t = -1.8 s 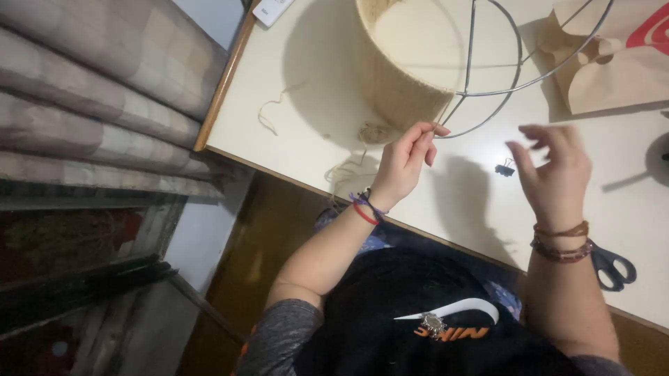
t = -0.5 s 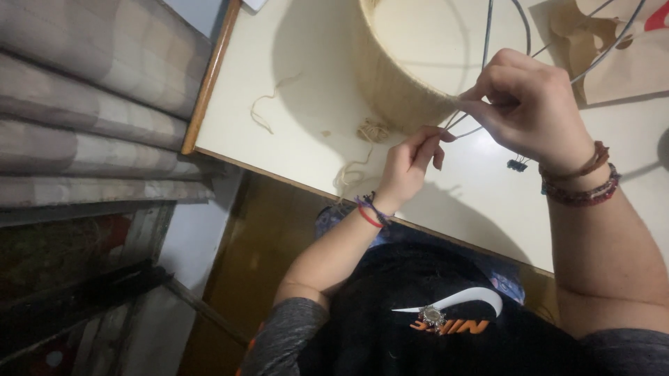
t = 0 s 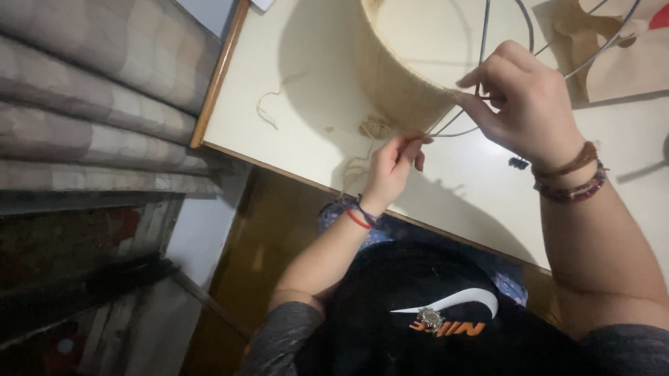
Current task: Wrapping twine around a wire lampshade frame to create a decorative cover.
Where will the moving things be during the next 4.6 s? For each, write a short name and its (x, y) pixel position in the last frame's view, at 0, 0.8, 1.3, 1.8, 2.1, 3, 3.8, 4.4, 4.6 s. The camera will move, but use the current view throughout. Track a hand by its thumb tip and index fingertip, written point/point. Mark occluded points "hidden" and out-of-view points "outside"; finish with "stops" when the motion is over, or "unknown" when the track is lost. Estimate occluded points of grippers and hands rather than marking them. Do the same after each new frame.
wire lampshade frame partly wrapped in twine: (473, 47) (488, 44) (489, 39) (491, 44) (503, 31) (518, 24) (485, 27) (486, 29) (479, 24)
left hand: (417, 142)/(428, 140) (449, 149)/(458, 146) (464, 157)/(461, 187) (411, 118)/(423, 131) (490, 52)/(486, 15) outside/(507, 46) outside outside (434, 138)/(450, 165)
right hand: (456, 92)/(468, 86) (636, 56)/(629, 67) (490, 144)/(488, 147) (483, 165)/(478, 162) (510, 165)/(475, 150) (574, 27)/(496, 10) (500, 94)/(489, 101) (505, 92)/(492, 99) (507, 75)/(497, 83)

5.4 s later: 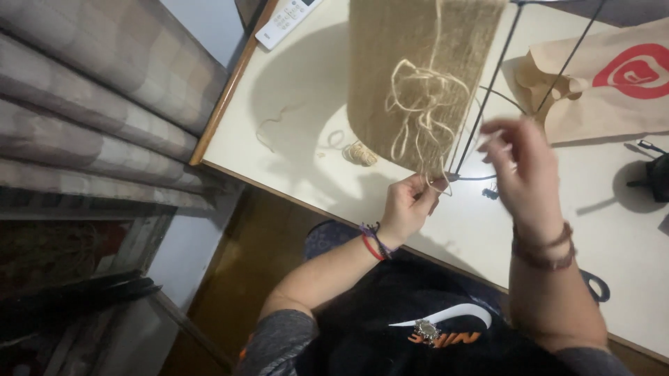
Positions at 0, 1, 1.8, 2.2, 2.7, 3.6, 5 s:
wire lampshade frame partly wrapped in twine: (460, 73) (475, 67) (478, 74) (479, 71) (475, 77) (478, 70) (443, 82)
left hand: (440, 186)/(446, 181) (347, 150)/(346, 141) (346, 34)/(347, 40) (375, 148)/(376, 154) (440, 149)/(441, 154) (491, 72)/(475, 74) (438, 65)/(436, 88)
right hand: (494, 137)/(486, 130) (454, 169)/(472, 174) (449, 169)/(472, 181) (446, 168)/(464, 173) (445, 171)/(462, 173) (459, 161)/(456, 140) (461, 84)/(466, 88)

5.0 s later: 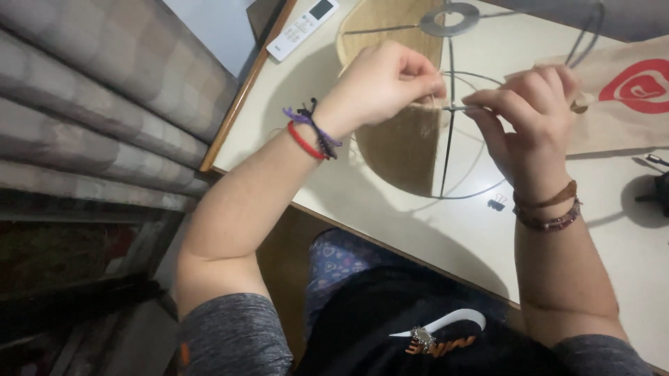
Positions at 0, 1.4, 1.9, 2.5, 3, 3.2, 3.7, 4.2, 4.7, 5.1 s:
wire lampshade frame partly wrapped in twine: (450, 96) (457, 97) (468, 87) (480, 84) (476, 89) (475, 87) (487, 81) (485, 84) (480, 80) (479, 78)
left hand: (445, 80)/(443, 102) (403, 190)/(416, 171) (380, 187)/(384, 201) (357, 157)/(348, 136) (408, 165)/(411, 155) (402, 180)/(404, 185) (365, 182)/(360, 149) (444, 157)/(446, 154) (426, 180)/(433, 185) (428, 185)/(440, 189)
right hand: (468, 98)/(473, 102) (459, 130)/(502, 145) (479, 108)/(527, 136) (481, 105)/(534, 133) (465, 112)/(509, 140) (463, 112)/(505, 139) (488, 96)/(540, 128) (476, 104)/(522, 133) (485, 96)/(546, 124) (519, 113)/(551, 95)

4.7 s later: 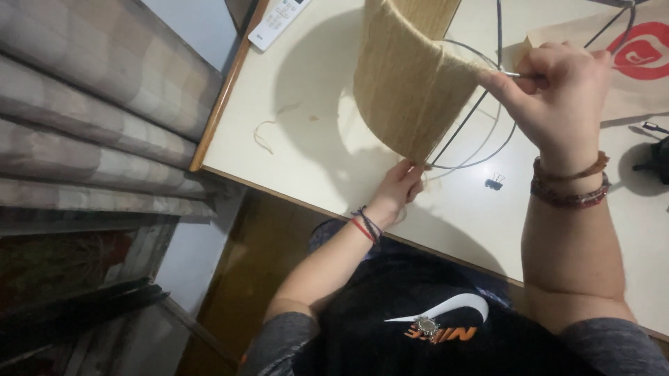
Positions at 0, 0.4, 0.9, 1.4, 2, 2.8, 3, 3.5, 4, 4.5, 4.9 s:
wire lampshade frame partly wrapped in twine: (470, 57) (469, 56) (465, 60) (471, 64) (467, 61) (454, 78) (451, 76) (445, 73) (447, 76) (444, 79) (451, 67)
left hand: (420, 166)/(428, 170) (423, 171)/(435, 174) (433, 167)/(427, 194) (381, 123)/(385, 120) (411, 99)/(408, 61) (446, 107)/(417, 132) (455, 106)/(448, 123) (461, 77)/(449, 100) (458, 73)/(456, 87) (437, 82)/(445, 78) (373, 196)/(371, 212)
right hand: (476, 74)/(541, 99) (512, 90)/(546, 68) (446, 171)/(447, 166) (441, 184)/(434, 166) (438, 184)/(432, 165) (461, 149)/(443, 80) (454, 142)/(443, 73) (516, 128)/(525, 120) (469, 103)/(475, 113) (462, 112)/(469, 123) (488, 92)/(490, 102)

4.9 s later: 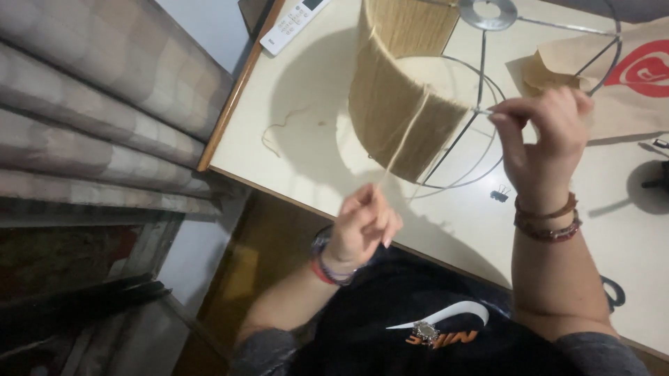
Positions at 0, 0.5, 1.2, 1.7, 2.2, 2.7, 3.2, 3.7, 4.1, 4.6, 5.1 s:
wire lampshade frame partly wrapped in twine: (462, 78) (465, 74) (470, 73) (466, 79) (467, 84) (468, 88) (459, 91) (452, 99) stops
small bundle of twine: hidden hidden hidden hidden hidden hidden (401, 89) (401, 89) (401, 89) (408, 108) hidden
black binder clip: (500, 195) (500, 195) (500, 195) (494, 201) (529, 208) (485, 114) (453, 146) (432, 181) stops
left hand: (379, 204)/(377, 220) (420, 183)/(422, 199) (431, 188)/(442, 194) (429, 188)/(438, 190) (426, 195)/(420, 215) (426, 196)/(417, 218) (416, 202)/(422, 206) (340, 173)/(336, 159) (345, 153)/(350, 145) (409, 124)/(409, 89) (254, 124)/(255, 115)
right hand: (498, 104)/(500, 114) (506, 90)/(518, 94) (506, 186)/(518, 171) (508, 204)/(506, 199) (544, 208)/(538, 210) (503, 106)/(544, 108) (461, 151)/(488, 128) (454, 210)/(470, 217) (429, 121)/(420, 96) (400, 124)/(414, 98) (434, 194)/(431, 181)

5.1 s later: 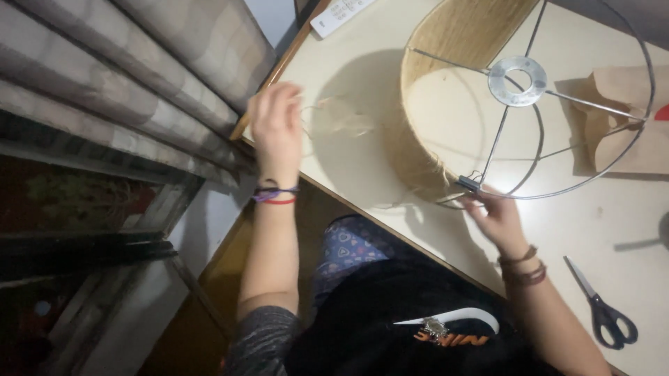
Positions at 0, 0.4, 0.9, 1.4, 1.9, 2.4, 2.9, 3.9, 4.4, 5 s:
wire lampshade frame partly wrapped in twine: (500, 104) (491, 99) (495, 81) (480, 92) (475, 102) (475, 102) (475, 102) (477, 93) (488, 83) (481, 82)
small bundle of twine: hidden hidden hidden (427, 136) (409, 138) (411, 115) (415, 77) (363, 118) (342, 152) (461, 141)
black binder clip: (468, 183) (467, 158) (506, 74) (401, 130) (400, 150) (400, 150) (400, 150) (407, 130) (440, 103) (410, 86)
left hand: (298, 101)/(301, 92) (344, 143)/(352, 131) (436, 163)/(429, 161) (399, 208)/(396, 209) (405, 115)/(417, 104) (415, 141)/(447, 86) (402, 87)/(434, 68) (374, 118)/(376, 109) (341, 163)/(341, 145) (430, 155)/(444, 139)
right hand: (461, 199)/(460, 186) (442, 188)/(445, 188) (435, 148)/(437, 148) (397, 169)/(399, 170) (407, 163)/(415, 129) (418, 115)/(414, 115) (444, 139)/(443, 122) (419, 190)/(420, 186) (423, 186)/(425, 182) (417, 182)/(419, 181)

